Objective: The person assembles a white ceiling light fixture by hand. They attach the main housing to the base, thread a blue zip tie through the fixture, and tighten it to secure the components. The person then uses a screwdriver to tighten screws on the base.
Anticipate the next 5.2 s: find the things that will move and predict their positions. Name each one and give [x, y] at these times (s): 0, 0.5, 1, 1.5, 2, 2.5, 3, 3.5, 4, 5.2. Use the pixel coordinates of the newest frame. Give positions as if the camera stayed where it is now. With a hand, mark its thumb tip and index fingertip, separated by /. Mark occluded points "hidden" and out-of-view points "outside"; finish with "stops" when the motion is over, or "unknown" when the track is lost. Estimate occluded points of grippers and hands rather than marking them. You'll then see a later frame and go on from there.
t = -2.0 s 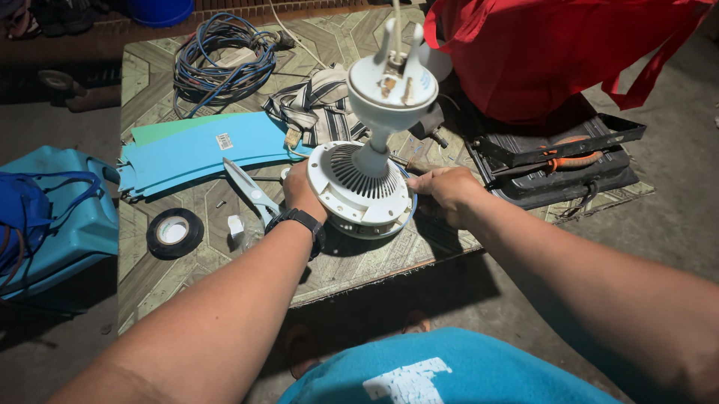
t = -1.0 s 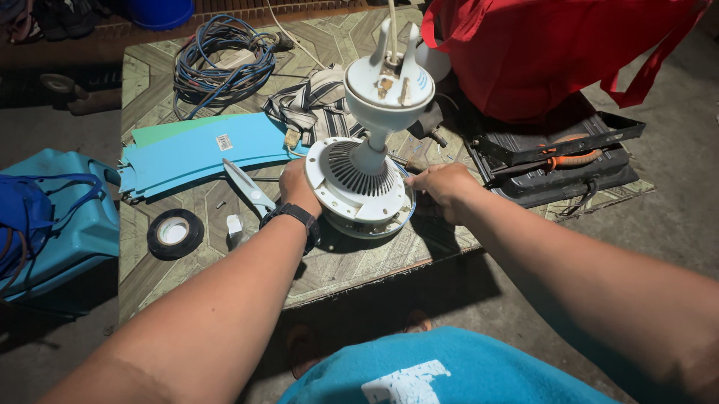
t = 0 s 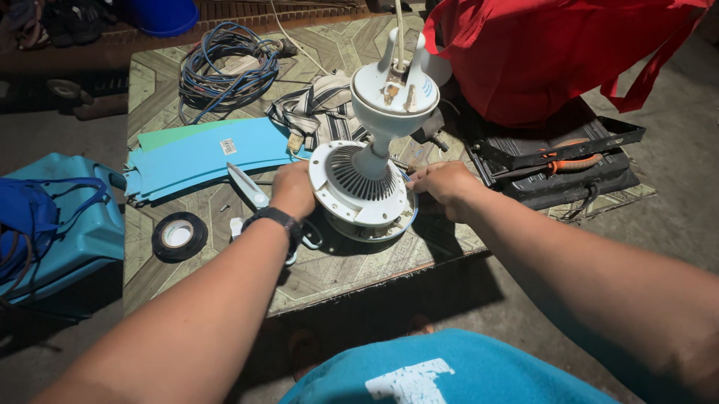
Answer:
white ceiling fan motor housing with stem: [372, 165] [371, 167] [372, 169] [375, 168] [383, 167] [386, 165] [384, 162] [384, 162] [386, 159] [388, 165]
thin blue plastic ring: [413, 203] [378, 220] [375, 223] [374, 224] [377, 223] stops
left hand: [325, 172]/[324, 171] [321, 173]/[329, 175] [332, 175]/[319, 193] [323, 188]/[319, 191] [337, 188]/[342, 189] [328, 188]/[336, 187] [338, 208]/[333, 193] [346, 211]/[335, 198] [344, 201]/[338, 195] [342, 210]/[341, 196]
right hand: [410, 185]/[408, 183] [414, 182]/[406, 183] [410, 176]/[403, 181] [401, 187]/[407, 158] [364, 173]/[370, 169] [371, 173]/[372, 164] [367, 175]/[378, 161] [373, 173]/[390, 148] [383, 164]/[391, 143] [373, 175]/[399, 158]

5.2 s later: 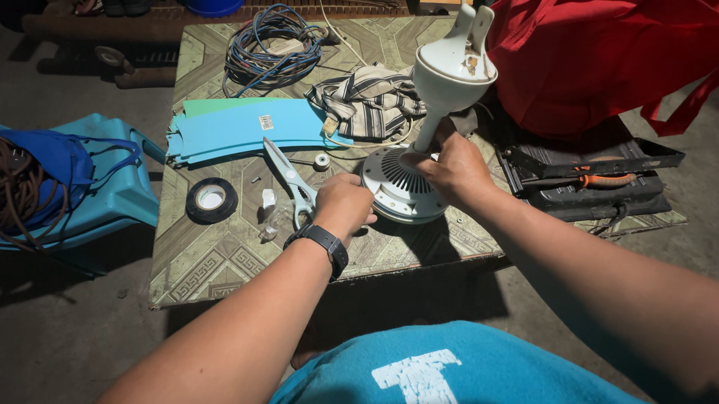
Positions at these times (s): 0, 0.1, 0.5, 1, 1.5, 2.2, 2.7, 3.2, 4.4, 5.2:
white ceiling fan motor housing with stem: [417, 156] [417, 156] [416, 157] [415, 157] [412, 157] [439, 151] [476, 112] [489, 80] [483, 41] [465, 58]
thin blue plastic ring: [402, 214] [402, 214] [401, 217] hidden hidden hidden [437, 159] [461, 113] [460, 82] [436, 141]
left hand: [365, 195]/[365, 182] [365, 196]/[364, 182] [367, 191]/[363, 180] [369, 185]/[369, 185] [369, 189]/[374, 184] [396, 189]/[383, 170] [420, 110]/[417, 107] [409, 27]/[441, 53] outside/[435, 14] [385, 49]/[393, 20]
right hand: [401, 163]/[428, 150] [400, 164]/[425, 144] [404, 176]/[418, 151] [408, 199]/[424, 155] [409, 199]/[430, 146] [457, 149]/[434, 160] [466, 102]/[438, 116] [455, 87]/[431, 112] [467, 46]/[434, 68] [460, 30]/[450, 32]

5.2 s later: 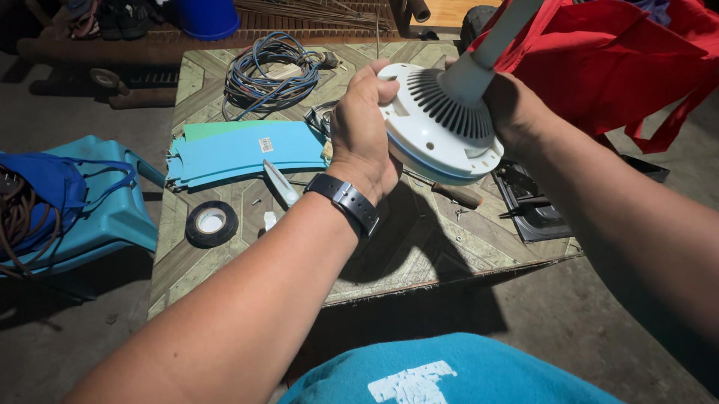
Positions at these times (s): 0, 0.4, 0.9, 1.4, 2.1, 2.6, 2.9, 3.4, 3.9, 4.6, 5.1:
white ceiling fan motor housing with stem: [457, 92] [450, 100] [416, 80] [399, 58] [397, 63] [408, 63] [406, 45] [404, 36] [397, 45] [401, 145] [403, 149]
thin blue plastic ring: [433, 166] [431, 179] [408, 150] [404, 118] [399, 124] [404, 119] [409, 92] [411, 80] [400, 91] [393, 205] [396, 213]
left hand: [384, 84]/[391, 58] [377, 85]/[405, 90] [360, 66]/[376, 70] [347, 52]/[368, 53] [355, 61]/[375, 65] [365, 59]/[388, 64] [360, 64]/[391, 67] [360, 60]/[394, 62] [353, 66]/[383, 69] [363, 157]/[378, 158] [362, 165]/[369, 169]
right hand: [453, 68]/[443, 68] [451, 77]/[440, 101] [467, 60]/[422, 70] [485, 46]/[440, 60] [475, 53]/[438, 78] [468, 77]/[456, 89] [494, 29]/[446, 73] [504, 19]/[443, 64] [485, 25]/[440, 59] [392, 150]/[398, 147] [392, 144]/[397, 141]

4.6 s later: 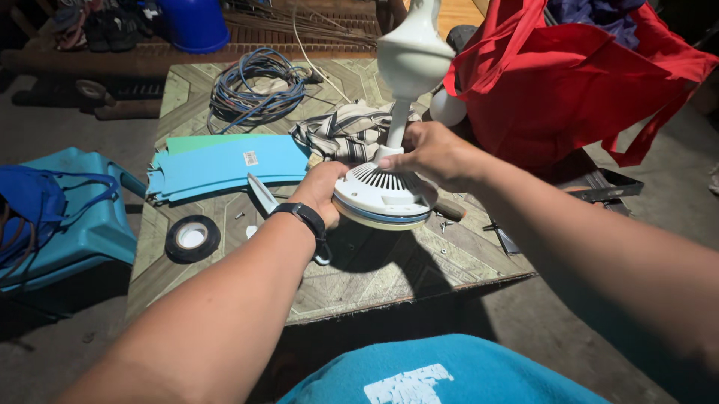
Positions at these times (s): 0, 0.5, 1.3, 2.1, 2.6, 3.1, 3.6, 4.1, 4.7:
white ceiling fan motor housing with stem: [390, 157] [392, 161] [391, 182] stops
thin blue plastic ring: [382, 215] [386, 224] [380, 243] [398, 225] stops
left hand: [353, 169]/[368, 169] [352, 176]/[359, 180] [340, 192]/[344, 192] [330, 185]/[330, 186] [334, 187]/[331, 185] [334, 187]/[333, 188] [333, 182]/[333, 184] [331, 190]/[333, 189] [333, 195]/[338, 195]
right hand: [380, 163]/[386, 159] [381, 157]/[385, 153] [434, 196]/[430, 191] [422, 222]/[430, 221] [426, 214]/[429, 214] [426, 212]/[433, 214] [422, 210]/[421, 210] [422, 204]/[420, 205] [424, 201]/[422, 208]

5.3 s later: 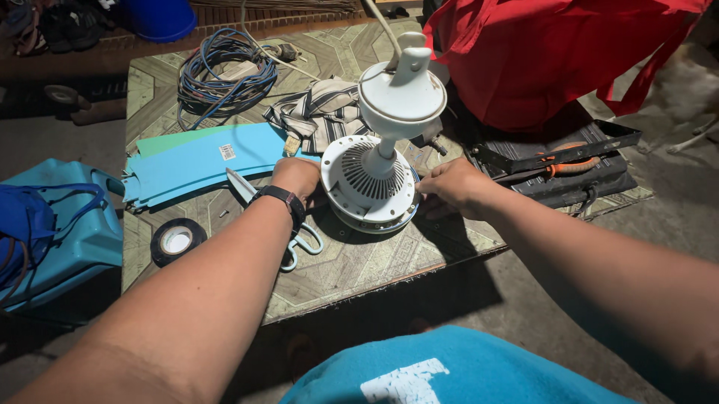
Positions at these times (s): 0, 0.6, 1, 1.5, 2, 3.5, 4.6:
thin blue plastic ring: [393, 202] [394, 200] [394, 203] [395, 201] [396, 202] [395, 192] [372, 188]
right hand: [419, 188]/[418, 194] [416, 195]/[421, 199] [414, 197]/[418, 196] [418, 190]/[418, 192] [423, 191]/[420, 197] [426, 175]/[423, 182] [404, 144]/[402, 144]

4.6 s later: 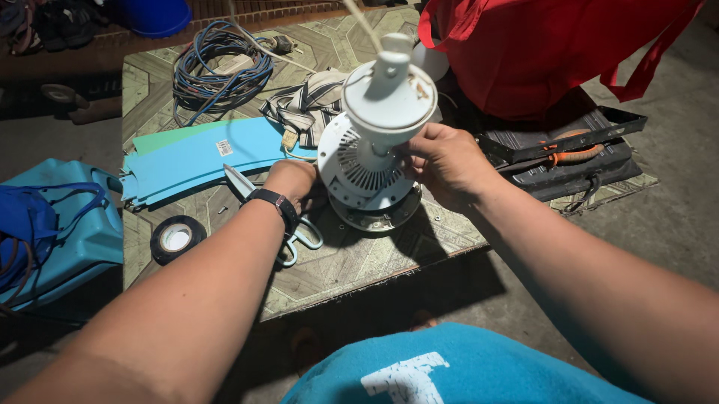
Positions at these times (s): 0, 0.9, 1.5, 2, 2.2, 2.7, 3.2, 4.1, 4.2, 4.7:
white ceiling fan motor housing with stem: [374, 151] [380, 161] [380, 161] [384, 153] [384, 141] [354, 110] [353, 98] [329, 104] [332, 105] [356, 143]
thin blue plastic ring: [371, 183] [373, 159] [384, 159] [399, 163] [398, 164] [364, 197] [363, 223] [414, 192] [416, 193] [443, 78]
left hand: [316, 173]/[323, 171] [321, 164]/[324, 161] [337, 144]/[344, 132] [397, 151]/[389, 140] [395, 137]/[384, 130] [358, 96]/[347, 102] [353, 75]/[339, 85] [339, 84]/[323, 85] [341, 87]/[325, 90] [366, 141]/[354, 142]
right hand: [401, 138]/[399, 137] [424, 159]/[416, 143] [433, 154]/[424, 145] [428, 161]/[422, 160] [431, 155]/[428, 158] [416, 194]/[416, 176] [394, 189]/[391, 179] [449, 125]/[433, 146] [434, 142]/[428, 151] [513, 26]/[515, 41]

